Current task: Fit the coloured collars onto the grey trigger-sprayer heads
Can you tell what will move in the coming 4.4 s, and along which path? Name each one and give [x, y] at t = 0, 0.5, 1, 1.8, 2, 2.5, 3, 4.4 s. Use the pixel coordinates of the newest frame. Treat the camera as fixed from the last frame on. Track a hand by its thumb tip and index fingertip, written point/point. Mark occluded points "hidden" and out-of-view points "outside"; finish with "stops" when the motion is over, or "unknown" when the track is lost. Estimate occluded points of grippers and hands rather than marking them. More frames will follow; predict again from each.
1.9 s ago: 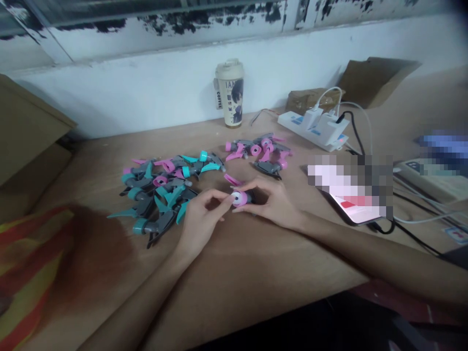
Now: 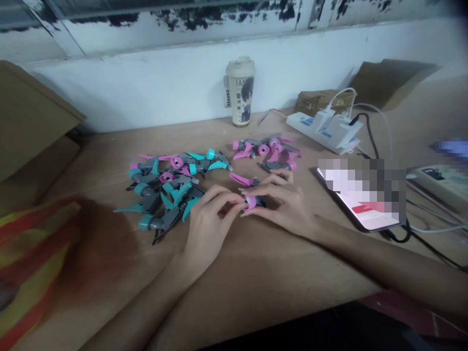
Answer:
grey trigger sprayer with pink collar: [254, 201] [254, 202] [254, 201] [252, 201] [252, 202] [253, 196] [249, 197] [185, 167]
white sealing washer: hidden hidden hidden hidden hidden [248, 197] [249, 200] [183, 168]
left hand: [241, 204]/[243, 206] [242, 205]/[247, 203] [242, 206]/[247, 207] [244, 207]/[240, 209] [242, 208]/[242, 212] [242, 204]/[245, 201] [249, 211]/[255, 199] [241, 212]/[237, 219]
right hand: [245, 212]/[245, 197] [245, 213]/[245, 198] [245, 213]/[245, 197] [246, 212]/[257, 203] [246, 213]/[258, 206] [250, 204]/[262, 201] [250, 205]/[265, 201] [188, 174]/[177, 161]

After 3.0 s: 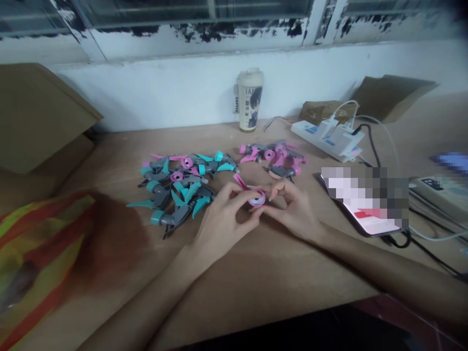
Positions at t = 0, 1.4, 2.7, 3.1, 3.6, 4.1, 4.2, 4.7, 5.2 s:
grey trigger sprayer with pink collar: [257, 197] [198, 166] [196, 161] stops
grey trigger sprayer with pink collar: [283, 172] [283, 172] [296, 167] [265, 204] [267, 211] [265, 213] [264, 213] [262, 211] [263, 209]
white sealing washer: [257, 200] [195, 167] [191, 159] stops
left hand: [257, 210]/[263, 198] [248, 211]/[243, 218] [255, 211]/[248, 218] [251, 208]/[251, 198] [259, 215]/[258, 201] [258, 213]/[261, 204] [258, 212]/[261, 204] [252, 211]/[258, 203] [250, 210]/[246, 216]
right hand: [258, 204]/[272, 200] [199, 173]/[190, 160] [284, 171]/[294, 159] [264, 203]/[251, 199] [261, 218]/[253, 210] [259, 219]/[255, 215] [258, 219]/[254, 215] [256, 216]/[251, 212] [258, 213]/[252, 206]

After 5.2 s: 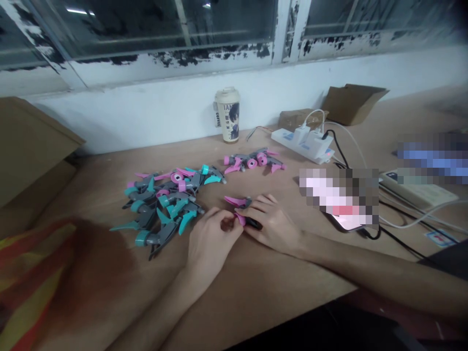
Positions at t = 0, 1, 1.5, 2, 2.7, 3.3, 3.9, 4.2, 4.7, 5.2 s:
grey trigger sprayer with pink collar: [246, 219] [250, 213] [251, 212] [253, 215] [251, 216] [230, 202] [212, 196] stops
grey trigger sprayer with pink collar: [252, 162] [252, 162] [252, 162] [252, 162] [252, 162] [252, 162] [252, 162] [252, 162] [259, 157] [266, 200]
white sealing washer: hidden [241, 213] [244, 213] [246, 217] [243, 216] [223, 204] hidden hidden hidden hidden
left hand: [236, 221]/[233, 227] [236, 212]/[237, 219] [239, 219]/[236, 215] [241, 221]/[243, 220] [244, 220]/[247, 226] [237, 224]/[238, 226] [237, 221]/[237, 226] [236, 219]/[236, 224] [238, 220]/[238, 223] [240, 221]/[240, 218]
right hand: [244, 223]/[237, 217] [247, 220]/[241, 207] [246, 221]/[243, 209] [247, 219]/[247, 214] [246, 219]/[247, 215] [230, 208]/[221, 201] [250, 166]/[249, 159] [246, 166]/[252, 162] [250, 158]/[252, 153] [263, 205]/[255, 198]

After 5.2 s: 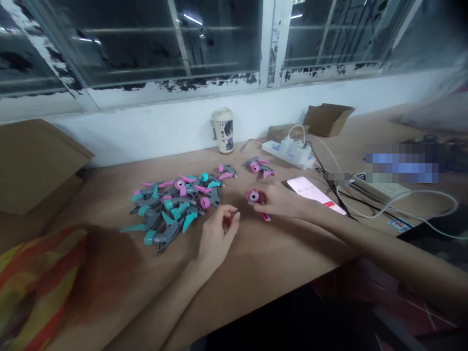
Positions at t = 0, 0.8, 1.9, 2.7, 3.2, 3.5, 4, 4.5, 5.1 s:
grey trigger sprayer with pink collar: [258, 199] [248, 190] [248, 225] [251, 224] [251, 224] [250, 221] [250, 206] [248, 213] [251, 215]
white sealing washer: hidden hidden hidden hidden hidden [236, 215] [233, 208] [242, 215] [245, 218]
left hand: [237, 217]/[236, 215] [238, 220]/[237, 215] [244, 233]/[241, 224] [245, 230]/[247, 224] [239, 228]/[241, 232] [230, 222]/[233, 224] [229, 208]/[231, 215] [237, 217]/[235, 222] [240, 222]/[241, 220]
right hand: [255, 203]/[249, 198] [237, 181]/[234, 178] [240, 246]/[241, 223] [245, 234]/[247, 223] [252, 228]/[248, 224] [241, 229]/[248, 218] [244, 222]/[251, 200] [242, 227]/[248, 206] [243, 230]/[247, 210]

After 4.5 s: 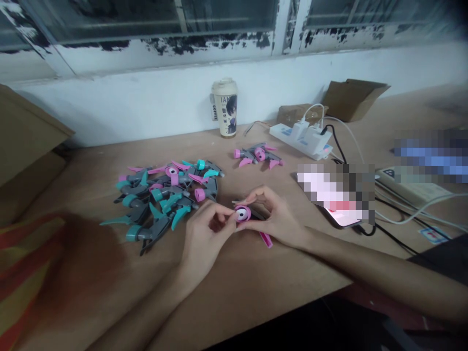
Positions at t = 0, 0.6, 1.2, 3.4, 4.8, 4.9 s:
grey trigger sprayer with pink collar: [249, 214] [252, 218] [253, 220] [188, 194] stops
grey trigger sprayer with pink collar: [245, 155] [245, 155] [245, 155] [242, 158] [247, 228] [247, 228]
left hand: [235, 217]/[232, 223] [237, 222]/[240, 220] [240, 225]/[241, 226] [229, 218]/[228, 225] [239, 232]/[237, 224] [240, 233]/[236, 225]
right hand: [240, 231]/[248, 205] [240, 234]/[247, 209] [241, 235]/[247, 216] [235, 156]/[234, 149] [240, 250]/[235, 229] [240, 249]/[235, 229]

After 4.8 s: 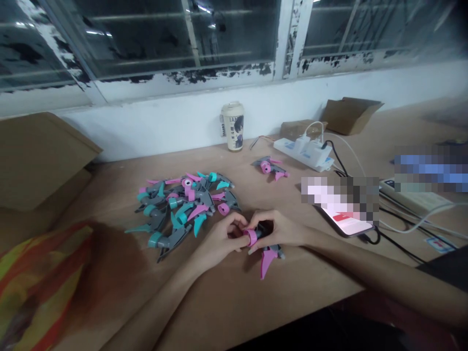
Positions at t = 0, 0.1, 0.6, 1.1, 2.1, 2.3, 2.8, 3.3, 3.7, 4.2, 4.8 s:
grey trigger sprayer with pink collar: [258, 235] [258, 235] [257, 232] [259, 228] [260, 224] [261, 217] [257, 222] [258, 223] [258, 223] [260, 224] [260, 227]
white sealing washer: hidden hidden hidden hidden [241, 220] [244, 216] [248, 222] [250, 223] hidden hidden hidden
left hand: [252, 239]/[249, 231] [253, 240]/[249, 232] [252, 235]/[247, 227] [250, 230]/[244, 224] [236, 226]/[236, 231] [238, 218]/[239, 223] [248, 224]/[241, 231] [245, 225]/[247, 227] [247, 226]/[248, 225] [247, 228]/[251, 227] [249, 229]/[253, 233]
right hand: [254, 255]/[248, 236] [253, 255]/[247, 236] [251, 250]/[247, 233] [249, 239]/[248, 226] [251, 232]/[255, 220] [253, 227]/[254, 213] [253, 237]/[246, 216] [254, 238]/[246, 217] [254, 236]/[247, 218] [254, 237]/[248, 221] [253, 239]/[250, 225]

